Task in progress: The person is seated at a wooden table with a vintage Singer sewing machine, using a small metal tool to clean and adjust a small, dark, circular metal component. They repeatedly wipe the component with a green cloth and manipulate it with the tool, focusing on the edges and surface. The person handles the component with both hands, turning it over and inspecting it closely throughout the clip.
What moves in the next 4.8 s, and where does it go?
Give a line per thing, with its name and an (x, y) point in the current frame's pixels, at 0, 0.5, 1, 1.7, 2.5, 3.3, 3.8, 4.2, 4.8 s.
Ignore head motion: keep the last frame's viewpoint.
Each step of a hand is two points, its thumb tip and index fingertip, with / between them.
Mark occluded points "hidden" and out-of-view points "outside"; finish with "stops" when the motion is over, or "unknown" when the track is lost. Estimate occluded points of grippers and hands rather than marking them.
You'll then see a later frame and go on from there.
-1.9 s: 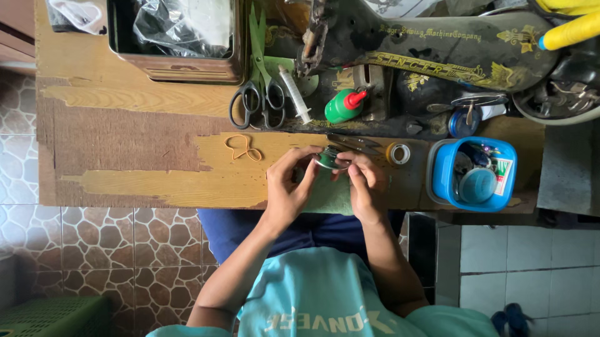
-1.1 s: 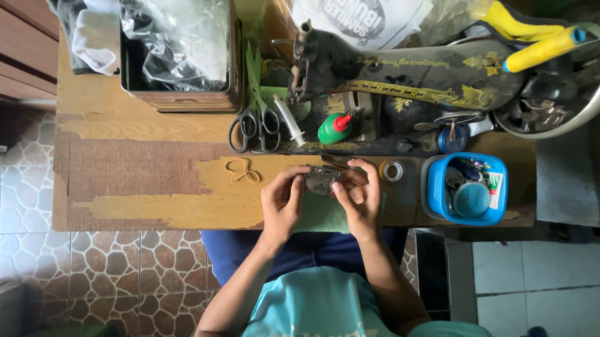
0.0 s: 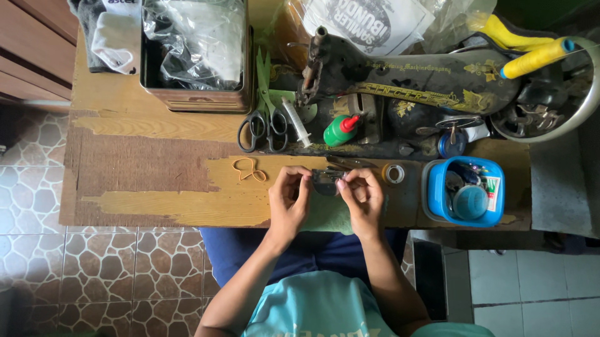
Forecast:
semicircular metal needle plate: (327, 181) (328, 178) (325, 177) (317, 167) (325, 174) stops
left hand: (309, 175)/(309, 171) (314, 179)/(306, 163) (315, 176)/(308, 168) (303, 172)/(294, 168) (311, 176)/(304, 169) (319, 178)/(311, 166) (320, 183)/(318, 168) (325, 187)/(314, 158) (328, 185)/(320, 173)
right hand: (339, 181)/(347, 176) (339, 182)/(350, 169) (340, 181)/(348, 173) (337, 185)/(338, 182) (336, 186)/(347, 162) (339, 186)/(336, 180) (341, 185)/(335, 180) (348, 186)/(338, 177) (341, 183)/(343, 169)

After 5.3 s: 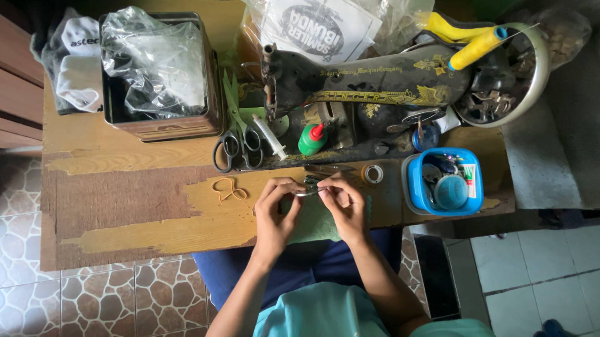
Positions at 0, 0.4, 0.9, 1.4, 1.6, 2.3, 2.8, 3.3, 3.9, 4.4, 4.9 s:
semicircular metal needle plate: (308, 189) (309, 191) (305, 187) (317, 185) (320, 184) (317, 184) (315, 189) (310, 193) (304, 190) (305, 193) (307, 195)
left hand: (298, 199)/(300, 191) (300, 201)/(299, 192) (299, 193)/(289, 182) (310, 202)/(297, 172) (319, 211)/(303, 166) (320, 207)/(300, 165) (324, 212)/(302, 170) (325, 210)/(299, 172) (316, 206)/(296, 168) (318, 210)/(301, 172) (320, 206)/(294, 164)
right hand: (321, 192)/(320, 186) (325, 191)/(322, 183) (319, 198)/(320, 195) (329, 188)/(331, 193) (331, 185)/(332, 188) (330, 190)/(325, 191) (327, 191)/(326, 190) (324, 194)/(319, 177) (318, 204)/(310, 187) (304, 217)/(311, 175) (307, 210)/(311, 181)

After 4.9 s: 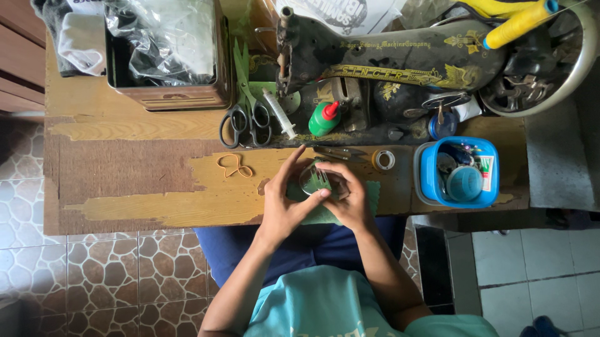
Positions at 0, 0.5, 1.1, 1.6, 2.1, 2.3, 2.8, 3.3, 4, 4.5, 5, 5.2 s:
left hand: (328, 192)/(304, 146) (322, 189)/(313, 168) (310, 176)/(308, 177) (301, 172)/(297, 177) (305, 174)/(297, 179) (307, 178)/(299, 181) (311, 180)/(306, 180) (308, 177)/(306, 174) (311, 181)/(309, 174) (311, 180)/(308, 176) (318, 186)/(315, 165) (327, 196)/(317, 160)
right hand: (313, 195)/(320, 165) (330, 178)/(332, 176) (331, 178)/(344, 152) (331, 181)/(335, 181) (322, 183)/(327, 179) (321, 184)/(325, 168) (320, 189)/(320, 183) (326, 184)/(327, 175) (331, 181)/(333, 171) (320, 192)/(320, 192) (326, 195)/(319, 184) (338, 184)/(332, 180)

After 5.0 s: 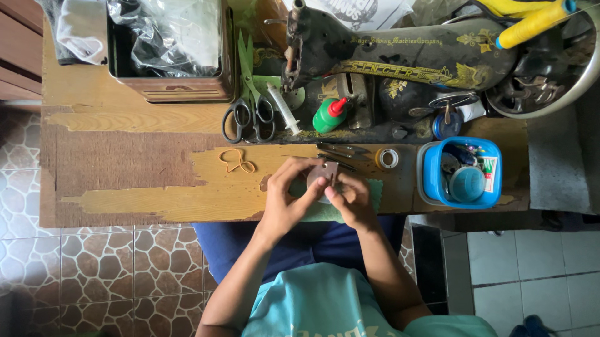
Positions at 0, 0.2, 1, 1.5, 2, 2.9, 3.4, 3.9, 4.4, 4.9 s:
semicircular metal needle plate: (322, 179) (331, 172) (322, 181) (321, 178) (332, 157) (327, 175) (324, 176) (321, 171) (317, 174) (332, 184)
left hand: (323, 182)/(320, 161) (331, 193)/(323, 156) (312, 173)/(309, 173) (314, 176)/(307, 172) (318, 175)/(312, 166) (314, 177)/(313, 168) (308, 173)/(309, 162) (306, 171)/(309, 159) (304, 170)/(304, 160) (311, 174)/(310, 169)
right hand: (330, 192)/(323, 181) (341, 181)/(336, 177) (331, 179)/(329, 178) (327, 183)/(321, 176) (339, 175)/(336, 170) (334, 179)/(338, 168) (350, 180)/(335, 165) (329, 179)/(337, 150) (329, 180)/(331, 166) (342, 185)/(339, 173)

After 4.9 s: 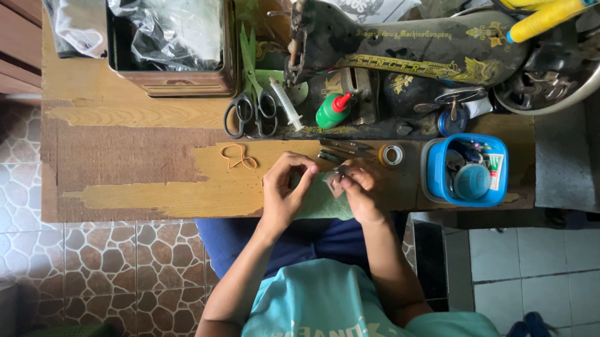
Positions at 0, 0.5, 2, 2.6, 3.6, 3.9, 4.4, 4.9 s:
left hand: (315, 170)/(313, 165) (317, 174)/(315, 168) (319, 175)/(316, 170) (316, 179)/(312, 168) (322, 180)/(313, 171) stops
right hand: (346, 181)/(343, 169) (343, 176)/(346, 165) (358, 177)/(352, 162) (342, 176)/(344, 164) (342, 179)/(341, 169) (350, 177)/(344, 169) (341, 177)/(341, 169) (348, 182)/(345, 172)

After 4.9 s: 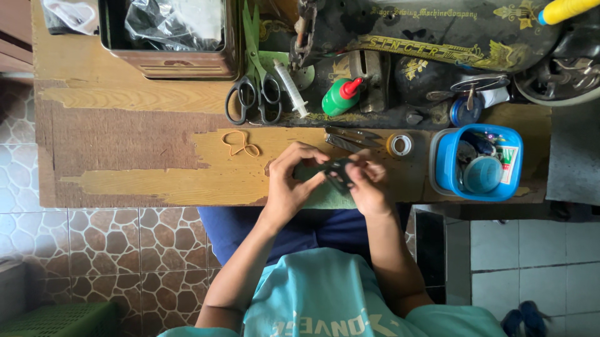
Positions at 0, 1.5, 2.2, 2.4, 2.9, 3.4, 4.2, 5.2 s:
semicircular metal needle plate: (337, 174) (335, 158) (335, 151) (332, 152) (339, 160) (331, 152) (335, 164) (342, 163)
left hand: (329, 170)/(322, 156) (320, 159)/(320, 156) (323, 161)/(321, 159) (320, 159)/(319, 156) (324, 167)/(324, 153) (315, 156)/(317, 143) (322, 163)/(321, 157) (322, 161)/(321, 156)
right hand: (357, 172)/(354, 161) (339, 173)/(349, 149) (344, 165)/(342, 146) (344, 168)/(338, 158) (341, 164)/(339, 156) (343, 162)/(342, 146) (339, 165)/(351, 145) (346, 165)/(355, 146)

